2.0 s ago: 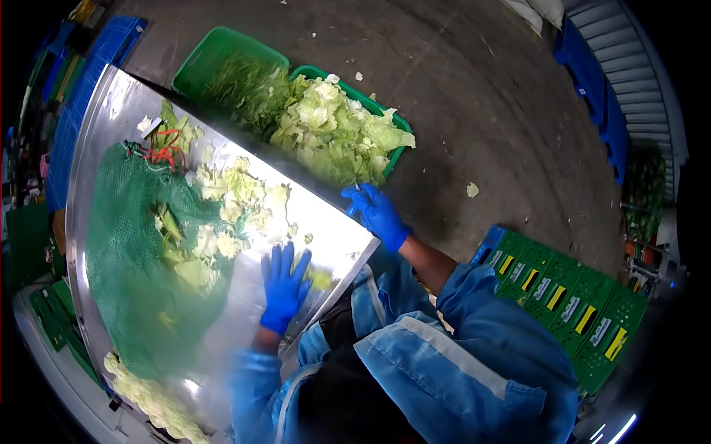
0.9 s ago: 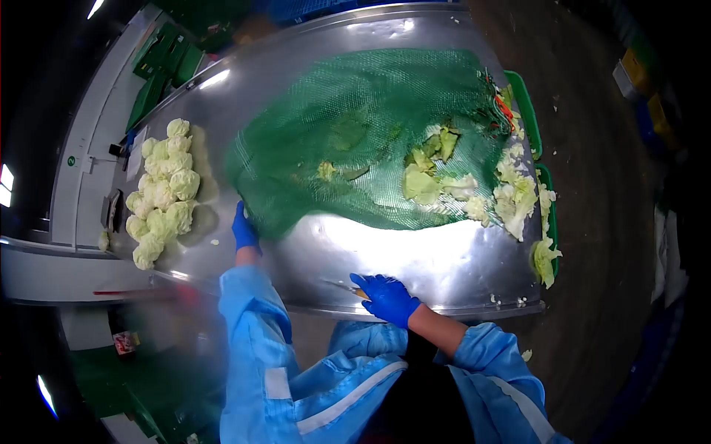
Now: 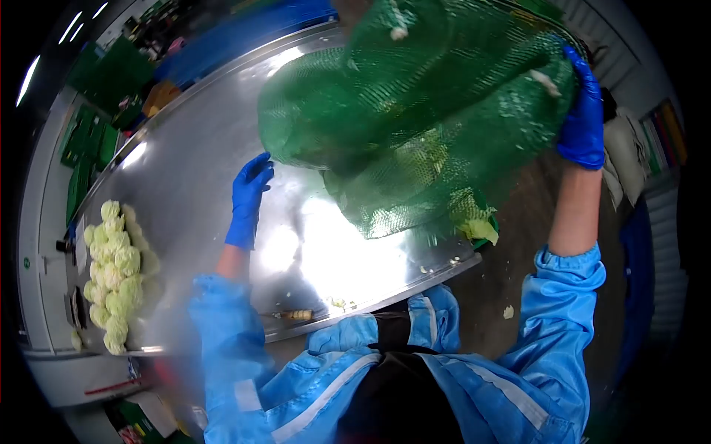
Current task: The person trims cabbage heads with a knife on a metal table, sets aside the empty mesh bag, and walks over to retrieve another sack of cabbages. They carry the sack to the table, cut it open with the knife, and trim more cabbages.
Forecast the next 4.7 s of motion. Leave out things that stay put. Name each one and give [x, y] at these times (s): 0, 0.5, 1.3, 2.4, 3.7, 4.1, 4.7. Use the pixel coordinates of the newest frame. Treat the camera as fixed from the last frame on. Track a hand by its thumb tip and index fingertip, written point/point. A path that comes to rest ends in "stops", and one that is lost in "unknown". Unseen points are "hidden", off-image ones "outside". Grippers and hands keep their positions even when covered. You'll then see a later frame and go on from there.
empty green mesh bag: [417, 117] [483, 148] [428, 132] [497, 157] [209, 285] [271, 222] [422, 147]
pile of cabbage leaf scraps: [397, 174] [397, 174] [397, 174] [397, 174] [397, 174] [397, 174] [466, 170]
left hand: [275, 172]/[263, 153] [342, 103]/[347, 93] [373, 14]/[379, 18] [413, 83]/[408, 95] [175, 321]/[162, 321] [216, 216]/[208, 200] [392, 110]/[381, 89]
right hand: [573, 60]/[558, 43] [635, 150]/[631, 136] [545, 112]/[540, 95] [584, 124]/[582, 114] [216, 297]/[208, 295] [297, 243]/[289, 239] [421, 202]/[416, 193]

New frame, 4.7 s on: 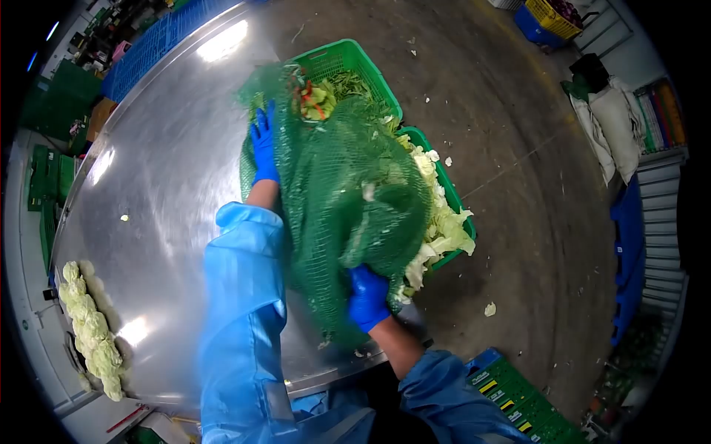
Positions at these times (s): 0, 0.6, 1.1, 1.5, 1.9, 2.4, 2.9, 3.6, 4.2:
empty green mesh bag: [344, 200] [434, 270] outside outside outside [291, 443] hidden hidden hidden
left hand: [305, 132]/[285, 102] [447, 226]/[436, 184] [236, 406]/[206, 386] outside outside [368, 419]/[365, 406] [387, 370]/[390, 368] [536, 164]/[532, 162] [489, 68]/[484, 70]
right hand: [349, 278]/[342, 266] [472, 206]/[469, 191] [377, 380]/[384, 352] [418, 394]/[413, 384] [417, 406]/[413, 399] [463, 393]/[460, 389] [528, 347]/[526, 349] [581, 236]/[577, 237] [573, 123]/[573, 126]

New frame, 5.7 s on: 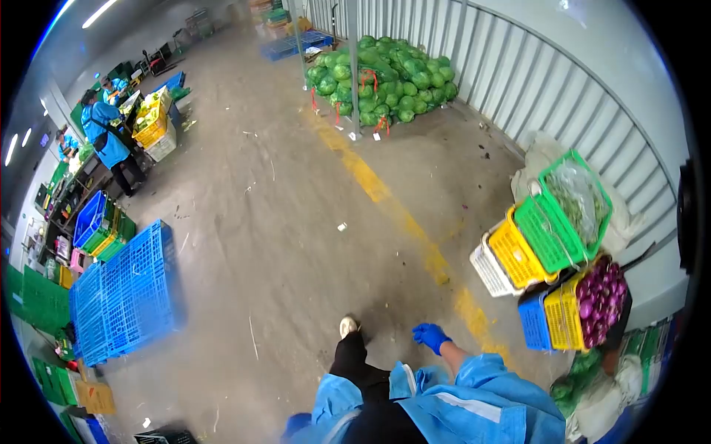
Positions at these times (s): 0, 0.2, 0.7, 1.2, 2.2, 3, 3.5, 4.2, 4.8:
green mesh sack of cabbages: [361, 83] [361, 83] [361, 83] [361, 83] [361, 83] [361, 83] [360, 101] [356, 97] [355, 97]
left hand: [305, 413]/[309, 413] [277, 328]/[280, 328] [272, 261]/[277, 261] [275, 176]/[273, 180] [276, 105]/[277, 108] [279, 74]/[281, 76] [303, 66]/[304, 68] [342, 55]/[340, 60] [343, 60]/[342, 63]
right hand: [412, 335]/[410, 333] [415, 313]/[414, 312] [380, 208]/[382, 212] [341, 132]/[340, 136] [327, 63]/[327, 66] [375, 67]/[381, 68] [386, 89]/[384, 95] stops

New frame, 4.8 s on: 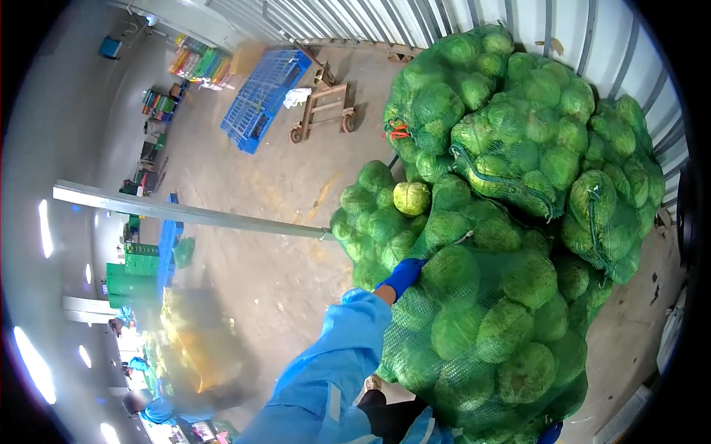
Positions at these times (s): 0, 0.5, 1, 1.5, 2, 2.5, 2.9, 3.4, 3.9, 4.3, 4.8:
green mesh sack of cabbages: [483, 327] [497, 326] [488, 325] [498, 310] [440, 348] [370, 394] [366, 425] outside outside outside outside
left hand: [425, 264]/[424, 265] [430, 271]/[432, 274] [399, 314]/[398, 321] [394, 310]/[398, 314] [309, 379]/[323, 381] outside outside outside unknown
right hand: [550, 423]/[558, 416] [555, 422]/[551, 417] [560, 408]/[554, 402] [563, 400]/[555, 400] outside outside [374, 434]/[373, 433] outside outside outside unknown

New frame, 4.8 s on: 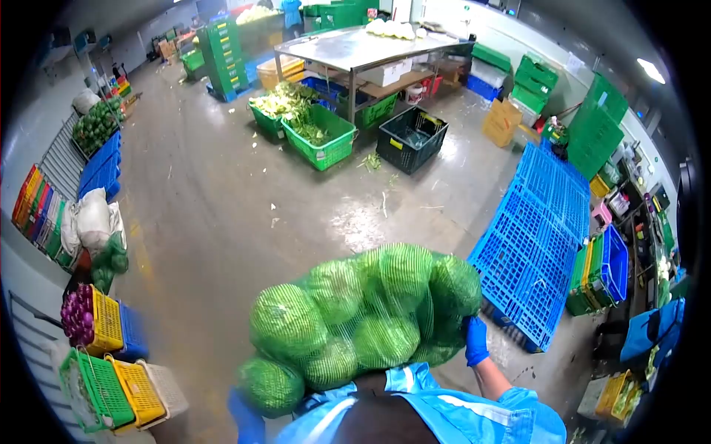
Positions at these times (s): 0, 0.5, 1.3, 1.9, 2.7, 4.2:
green mesh sack of cabbages: [361, 316] [337, 211] [295, 130] [283, 100] [284, 98] [323, 52]
left hand: [233, 384]/[244, 376] [233, 230]/[243, 229] [213, 118]/[219, 122] [227, 77]/[231, 82] [251, 55]/[252, 60] [295, 35]/[297, 30]
right hand: [468, 317]/[461, 321] [417, 194]/[417, 203] [346, 109]/[342, 115] [317, 86]/[316, 91] [292, 114]/[290, 116] [339, 27]/[349, 28]

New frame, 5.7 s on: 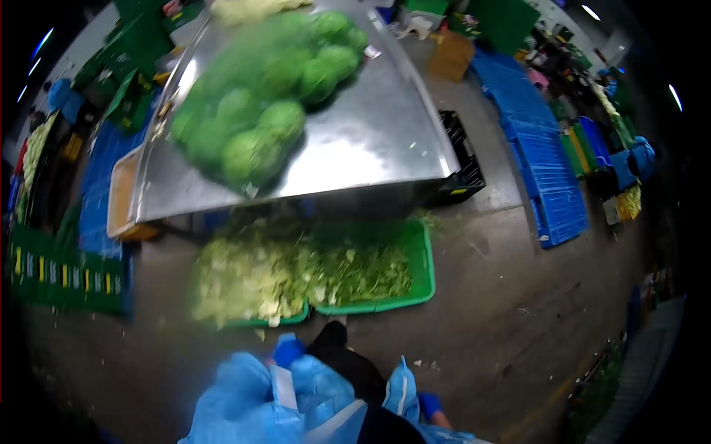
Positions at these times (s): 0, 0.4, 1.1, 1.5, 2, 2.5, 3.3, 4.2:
left hand: [298, 350]/[298, 350] [255, 400]/[254, 401] [209, 399]/[209, 398] [170, 381]/[174, 381] [148, 387]/[152, 388] [124, 369]/[127, 368] [126, 364]/[128, 362] [120, 329]/[123, 331]
right hand: [415, 397]/[415, 398] [372, 364]/[370, 357] [269, 414]/[272, 408] [239, 392]/[247, 390] [155, 364]/[161, 360] [160, 366]/[166, 365] [158, 327]/[154, 316] [154, 318]/[166, 319]

